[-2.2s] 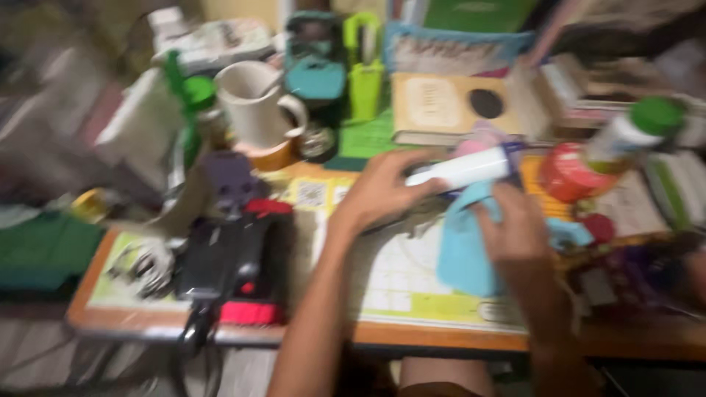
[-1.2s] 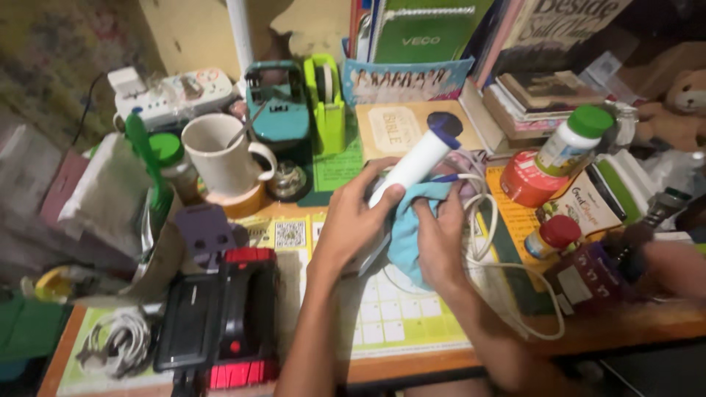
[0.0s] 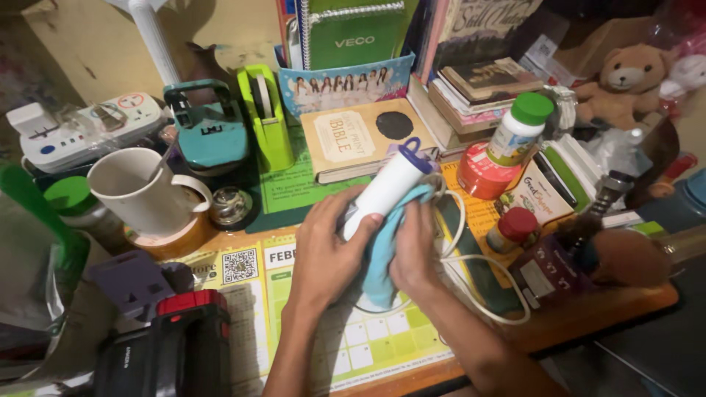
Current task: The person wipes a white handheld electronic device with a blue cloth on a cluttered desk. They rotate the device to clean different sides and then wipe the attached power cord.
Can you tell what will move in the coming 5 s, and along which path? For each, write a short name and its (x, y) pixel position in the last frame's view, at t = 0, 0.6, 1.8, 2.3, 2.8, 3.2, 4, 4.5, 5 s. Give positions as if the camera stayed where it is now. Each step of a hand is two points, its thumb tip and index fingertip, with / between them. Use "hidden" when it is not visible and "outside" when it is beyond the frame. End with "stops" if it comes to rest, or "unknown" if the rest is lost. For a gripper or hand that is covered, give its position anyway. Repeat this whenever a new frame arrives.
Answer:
light blue cloth: (386, 251) (403, 257) (421, 245) (413, 239) (397, 234) (391, 234) (387, 240) (389, 242) (395, 231)
white and grey Edmark handheld device: (366, 215) (385, 216) (378, 221) (331, 198) (327, 233) (336, 219) (295, 272) stops
white power cord: (459, 248) (474, 244) (486, 242) (498, 214) (473, 200) (453, 186) (384, 157) (397, 147) (396, 167)
left hand: (379, 217)/(364, 187) (398, 227)/(383, 195) (381, 230)/(374, 198) (332, 194)/(321, 183) (329, 213)/(321, 219) (347, 190)/(341, 159) (286, 90)/(303, 100) (326, 140)/(312, 140) (385, 211)/(368, 184)
right hand: (412, 195)/(398, 182) (442, 186)/(421, 178) (459, 180)/(429, 176) (454, 178)/(436, 201) (416, 181)/(396, 183) (398, 199)/(390, 177) (378, 210)/(365, 203) (396, 193)/(386, 207) (410, 179)/(400, 160)

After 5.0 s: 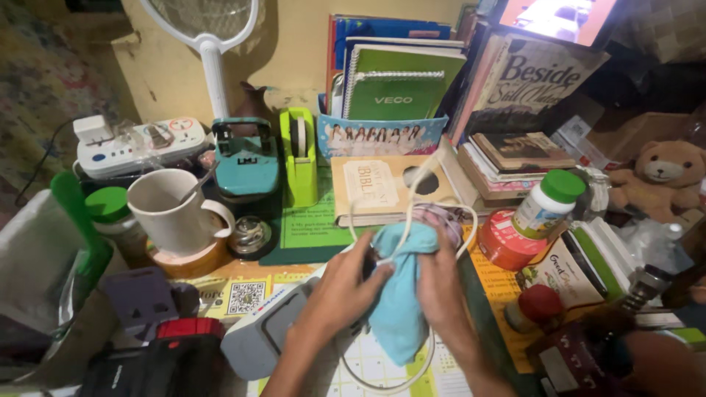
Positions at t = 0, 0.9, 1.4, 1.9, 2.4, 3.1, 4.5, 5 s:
light blue cloth: (399, 289) (396, 283) (424, 284) (413, 284) (401, 287) (400, 280) (406, 285) (403, 286)
white power cord: (408, 226) (422, 216) (439, 230) (437, 227) (453, 231) (411, 218) (412, 216) (396, 214)
left hand: (392, 269)/(379, 238) (388, 266)/(388, 261) (409, 288)/(406, 279) (392, 270)/(393, 258) (415, 199)/(418, 185) (391, 176)/(406, 142) (394, 131)/(386, 125) (312, 147)/(314, 139)
right hand: (421, 239)/(413, 219) (417, 246)/(399, 241) (443, 238)/(423, 239) (431, 242)/(415, 240) (410, 248)/(393, 253) (413, 243)/(400, 249) (418, 250)/(415, 243) (415, 253)/(414, 246)

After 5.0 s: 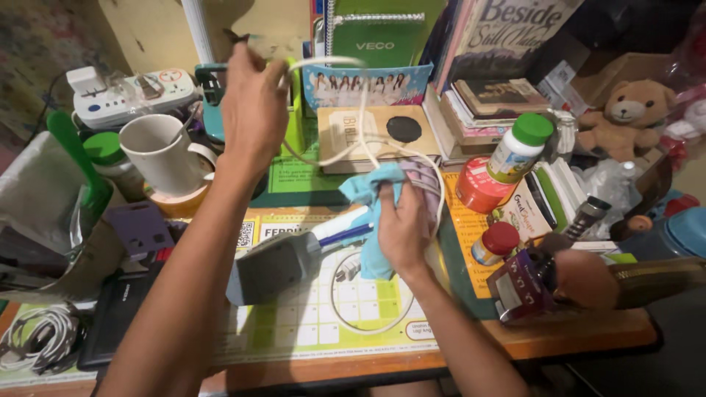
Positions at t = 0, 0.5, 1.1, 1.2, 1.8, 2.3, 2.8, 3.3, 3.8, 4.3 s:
white power cord: (366, 146) (369, 161) (377, 152) (374, 153) (386, 161) (366, 150) (368, 165) (395, 158) (398, 157) (382, 150)
left hand: (280, 76)/(282, 67) (354, 100)/(351, 106) (360, 329)/(367, 312) (376, 322)/(370, 312) (351, 219)/(350, 204) (302, 131)/(310, 126) (292, 178)/(274, 155) (351, 191)/(352, 170) (371, 199)/(371, 195) (361, 198)/(363, 178)
right hand: (385, 183)/(384, 178) (373, 198)/(365, 200) (382, 179)/(380, 177) (381, 181)/(376, 181) (387, 181)/(376, 181) (386, 180)/(378, 184) (386, 185)/(379, 191) (387, 186)/(376, 185) (395, 180)/(382, 171) (374, 174)/(359, 175)

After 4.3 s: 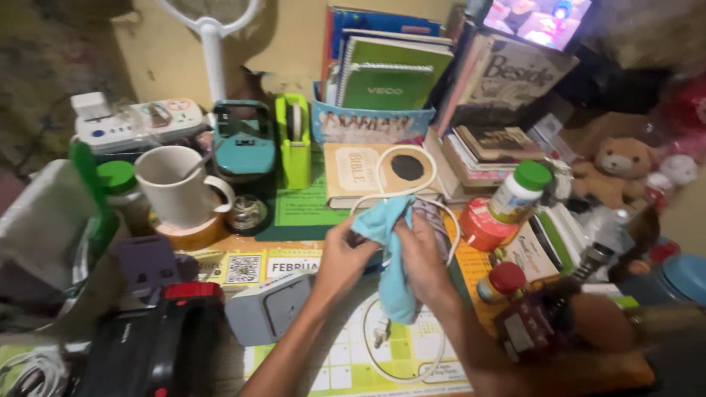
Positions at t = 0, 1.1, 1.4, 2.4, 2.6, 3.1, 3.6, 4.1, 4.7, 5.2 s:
light blue cloth: (390, 251) (404, 258) (403, 264) (439, 259) (422, 243) (448, 247) (451, 252) (429, 254) (441, 254) (452, 255)
white power cord: (403, 195) (411, 202) (405, 208) (439, 238) (439, 225) (451, 228) (456, 226) (451, 238) (445, 232) (463, 243)
left hand: (381, 240)/(382, 220) (403, 246)/(394, 236) (406, 250)/(397, 239) (422, 276)/(417, 278) (409, 261)/(412, 263) (423, 284)/(421, 275) (435, 280)/(434, 279) (429, 273)/(428, 279) (430, 276)/(428, 277) (437, 289)/(432, 293)
right hand: (395, 218)/(380, 219) (416, 224)/(404, 215) (409, 233)/(393, 226) (455, 198)/(446, 205) (432, 224)/(421, 217) (465, 202)/(456, 211) (467, 206)/(458, 215) (436, 212)/(427, 216) (449, 203)/(438, 210) (472, 197)/(464, 215)

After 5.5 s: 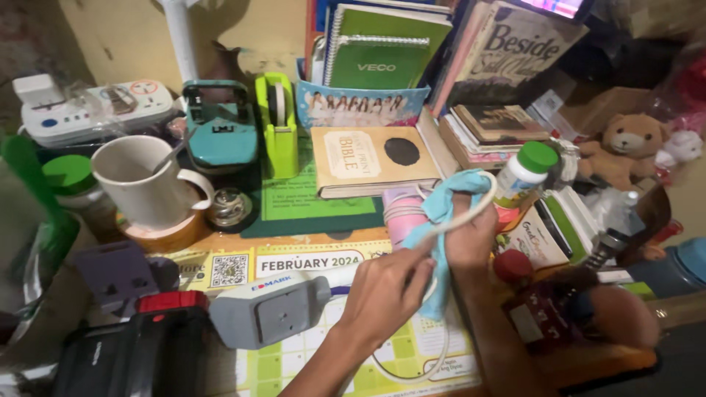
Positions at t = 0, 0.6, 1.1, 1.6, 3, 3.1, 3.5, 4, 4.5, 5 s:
light blue cloth: (441, 229) (407, 296) (429, 271) (426, 244) (397, 233) (415, 228) (440, 216) (397, 217) (403, 214) (432, 217)
white power cord: (447, 226) (367, 238) (397, 201) (396, 206) (401, 169) (397, 169) (377, 198) (382, 188) (381, 189) (383, 208)
left hand: (431, 264)/(435, 241) (348, 196)/(347, 207) (429, 260)/(403, 250) (393, 232)/(398, 223) (392, 229)/(402, 230) (394, 237)/(396, 232) (391, 257)/(399, 242) (384, 239)/(398, 251) (398, 236)/(401, 252) (412, 245)/(406, 254)
right hand: (459, 185)/(450, 186) (386, 264)/(376, 277) (434, 202)/(421, 205) (458, 199)/(429, 191) (398, 227)/(399, 193) (408, 230)/(413, 199) (441, 202)/(439, 191) (430, 202)/(428, 187) (414, 204)/(403, 201) (467, 198)/(438, 195)

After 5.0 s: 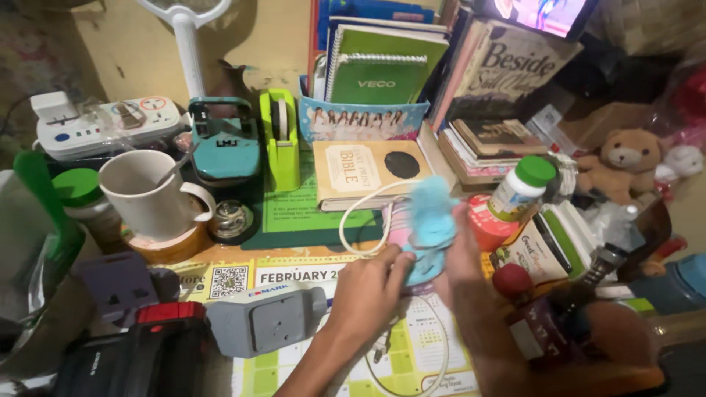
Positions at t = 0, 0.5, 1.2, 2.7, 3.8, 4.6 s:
light blue cloth: (430, 229) (419, 229) (449, 247) (433, 256) (442, 255) (458, 247)
white power cord: (381, 221) (380, 219) (410, 214) (412, 213) (417, 223) (440, 233)
left hand: (409, 257)/(403, 266) (417, 271)/(409, 274) (422, 286)/(409, 292) (411, 264)/(409, 277) (405, 269)/(401, 290) (407, 305)/(401, 302)
right hand: (465, 210)/(435, 208) (426, 213)/(418, 204) (463, 189)/(454, 208) (455, 218)/(437, 230) (466, 204)/(450, 217) (497, 200)/(478, 211)

